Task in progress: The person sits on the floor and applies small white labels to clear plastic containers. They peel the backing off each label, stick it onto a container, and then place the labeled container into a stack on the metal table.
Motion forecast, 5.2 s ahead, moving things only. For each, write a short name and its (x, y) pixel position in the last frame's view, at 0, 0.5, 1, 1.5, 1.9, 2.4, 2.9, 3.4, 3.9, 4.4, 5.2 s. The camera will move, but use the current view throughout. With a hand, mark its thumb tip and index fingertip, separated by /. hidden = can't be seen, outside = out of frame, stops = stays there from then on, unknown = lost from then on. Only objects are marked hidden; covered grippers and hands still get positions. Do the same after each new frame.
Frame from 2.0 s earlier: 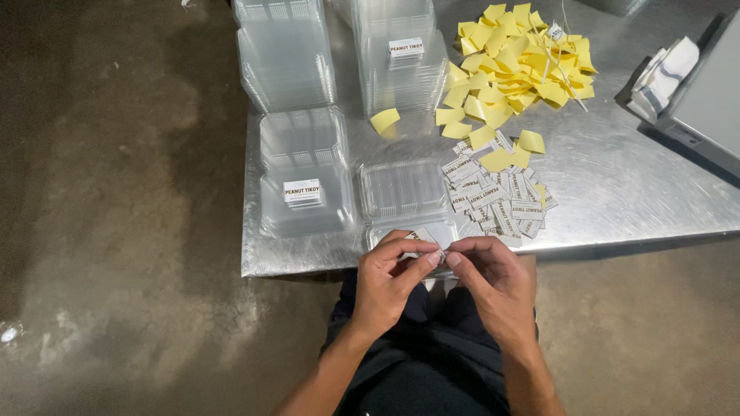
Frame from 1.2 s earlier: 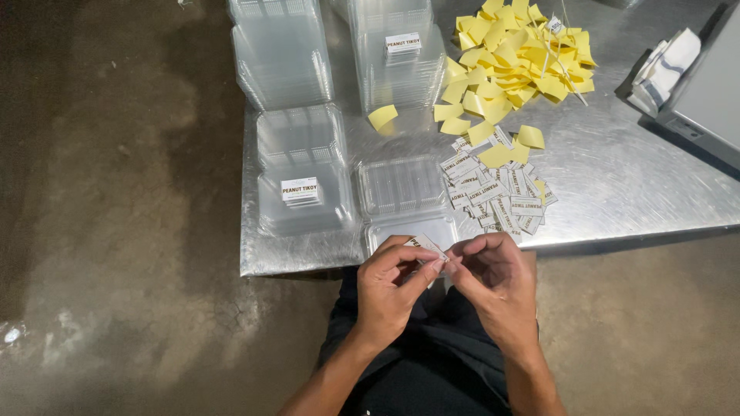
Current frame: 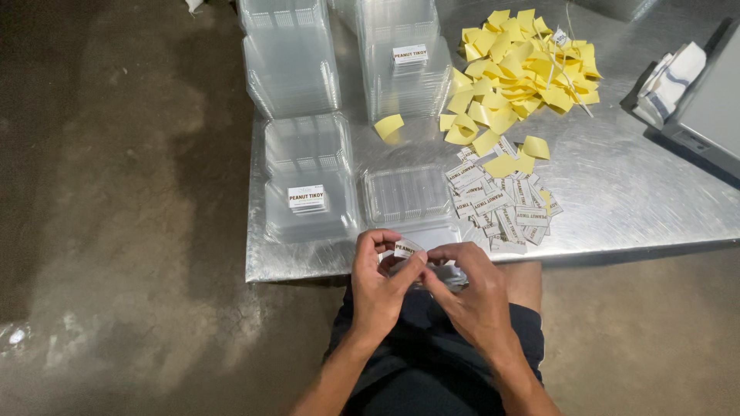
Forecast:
clear plastic clamshell container: (410, 224) (410, 224) (410, 224) (410, 224) (410, 224) (412, 226) (412, 225) (414, 223) (427, 225) (419, 227) (416, 228)
white Peanut Tikoy label: (408, 250) (424, 260) (420, 257) (420, 256) (418, 255) (421, 254) (417, 256) (417, 256) (413, 265) (406, 270) (403, 271)
left hand: (422, 258)/(400, 238) (413, 263)/(410, 263) (412, 258)/(402, 262) (410, 257)/(401, 260) (411, 258)/(399, 260) (392, 250)/(378, 240) (397, 262)/(372, 234) (393, 259)/(370, 238) (447, 305)/(421, 219) (441, 309)/(414, 224) (438, 309)/(413, 224)
right hand: (427, 271)/(436, 252) (445, 255)/(448, 255) (435, 246)/(445, 250) (433, 246)/(441, 248) (431, 246)/(442, 249) (491, 224)/(501, 232) (438, 244)/(462, 236) (457, 245)/(462, 235) (472, 270)/(459, 243) (467, 292)/(465, 269) (466, 286)/(467, 270)

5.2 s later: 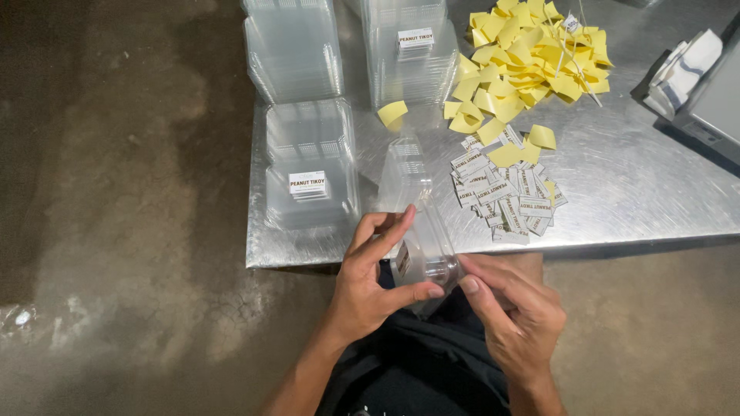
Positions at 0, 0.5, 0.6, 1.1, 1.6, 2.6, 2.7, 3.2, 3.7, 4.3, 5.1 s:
clear plastic clamshell container: (416, 215) (422, 215) (422, 215) (422, 215) (418, 215) (412, 218) (412, 220) (407, 221) (412, 215) (446, 228) (430, 232)
white Peanut Tikoy label: (402, 259) (408, 260) (407, 260) (406, 260) (402, 259) (401, 257) hidden hidden hidden (422, 282) (412, 287)
left hand: (438, 298)/(413, 211) (442, 302)/(419, 213) (442, 300)/(419, 213) (443, 299)/(419, 215) (439, 304)/(420, 216) (443, 287)/(411, 201) (435, 271)/(405, 191) (410, 215)/(386, 165) (429, 238)/(395, 166) (387, 233)/(351, 198) (408, 232)/(368, 217)
right hand: (468, 275)/(469, 259) (472, 279)/(473, 260) (473, 280)/(473, 261) (473, 282)/(473, 263) (470, 289)/(468, 269) (465, 280)/(466, 251) (449, 295)/(451, 253) (446, 300)/(440, 263) (453, 292)/(446, 262) (485, 248)/(483, 216) (508, 235)/(476, 202)

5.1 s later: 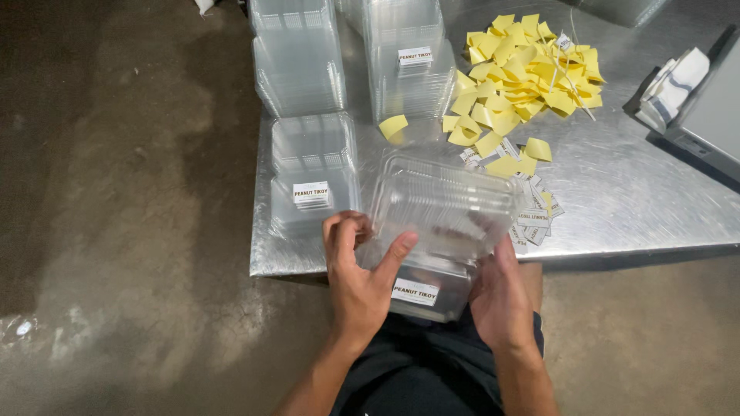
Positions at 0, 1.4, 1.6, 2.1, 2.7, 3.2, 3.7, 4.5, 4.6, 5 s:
clear plastic clamshell container: (434, 239) (426, 231) (426, 231) (425, 231) (357, 225) (320, 181) (320, 171) stops
clear plastic clamshell container: hidden hidden hidden hidden (458, 215) (440, 228) (409, 212) (418, 218) stops
white Peanut Tikoy label: (415, 292) hidden hidden hidden hidden hidden (314, 190) stops
white Peanut Tikoy label: hidden hidden hidden hidden hidden hidden hidden (477, 232) (473, 231) (455, 232)
left hand: (412, 239)/(375, 224) (449, 232)/(387, 181) (448, 232)/(386, 182) (455, 237)/(389, 177) (353, 224)/(334, 171) (354, 140)/(279, 122) (392, 192)/(372, 166) (462, 251)/(464, 236) (468, 249)/(470, 238) (446, 245)/(448, 235)
right hand: (507, 243)/(477, 213) (474, 218)/(455, 212) (470, 216)/(455, 212) (467, 223)/(462, 225) (522, 216)/(509, 218) (491, 201)/(479, 206) (456, 197)/(463, 192) (493, 219)/(494, 210) (484, 223)/(485, 215) (502, 200)/(507, 187)

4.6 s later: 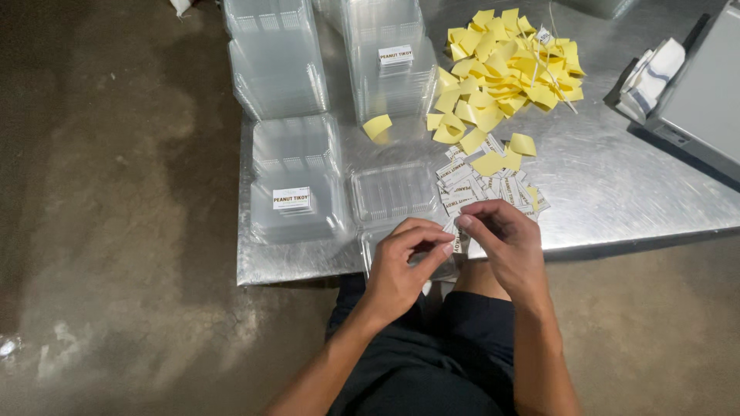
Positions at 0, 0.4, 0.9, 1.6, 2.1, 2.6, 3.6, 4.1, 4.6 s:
white Peanut Tikoy label: (454, 231) (437, 233) (417, 242) (412, 250) (415, 256) (420, 261) (421, 253) (387, 243) (399, 256)
yellow label backing paper: hidden hidden hidden hidden hidden hidden (441, 241) (421, 144) (421, 144)
left hand: (449, 251)/(452, 239) (428, 247)/(430, 237) (423, 257)/(425, 247) (425, 269)/(426, 259) (427, 270)/(427, 263) (428, 274)/(430, 265) (408, 259)/(410, 261) (388, 250)/(374, 234) (391, 260)/(379, 245)
right hand: (466, 222)/(466, 214) (483, 198)/(486, 185) (452, 243)/(448, 234) (439, 264)/(448, 252) (443, 259)/(458, 250) (441, 268)/(461, 258) (456, 228)/(467, 222) (435, 240)/(437, 227) (418, 258)/(423, 250)

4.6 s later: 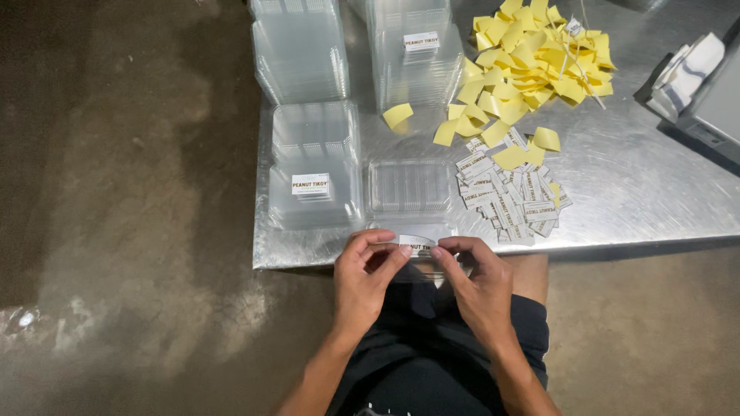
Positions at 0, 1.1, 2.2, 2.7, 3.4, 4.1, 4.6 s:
clear plastic clamshell container: (410, 217) (410, 217) (421, 218) (334, 201) (307, 155) (311, 168) (311, 168)
clear plastic clamshell container: hidden hidden hidden (439, 224) (415, 208) stops
white Peanut Tikoy label: (416, 246) (417, 246) (408, 249) (325, 256) (318, 179) (311, 192) (311, 192)
left hand: (408, 250)/(396, 234) (406, 245)/(399, 246) (451, 302)/(421, 221) (376, 310)/(322, 210) (355, 219)/(333, 156) (422, 246)/(413, 210) (447, 232)/(446, 226)
right hand: (436, 250)/(441, 241) (431, 239)/(441, 239) (472, 246)/(467, 234) (498, 242)/(496, 224) (483, 222)/(490, 212) (522, 209)/(528, 208) (457, 247)/(476, 234)

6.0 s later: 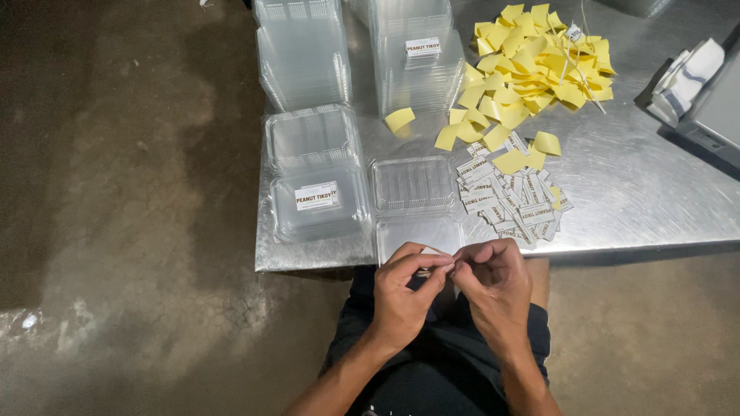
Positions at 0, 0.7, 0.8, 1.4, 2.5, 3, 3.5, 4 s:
white Peanut Tikoy label: (434, 254) (430, 247) (427, 249) (430, 234) (411, 241) (424, 249) stops
left hand: (448, 268)/(450, 258) (445, 270)/(439, 263) (443, 268)/(439, 264) (449, 258)/(445, 243) (424, 248)/(403, 231) (409, 249)/(406, 247) (413, 250)/(404, 251) (409, 248)/(400, 250)
right hand: (459, 263)/(476, 257) (458, 261)/(470, 253) (457, 261)/(468, 254) (460, 247)/(472, 241) (429, 259)/(439, 242) (442, 245)/(445, 239) (444, 240)/(446, 241) (437, 238)/(445, 237)

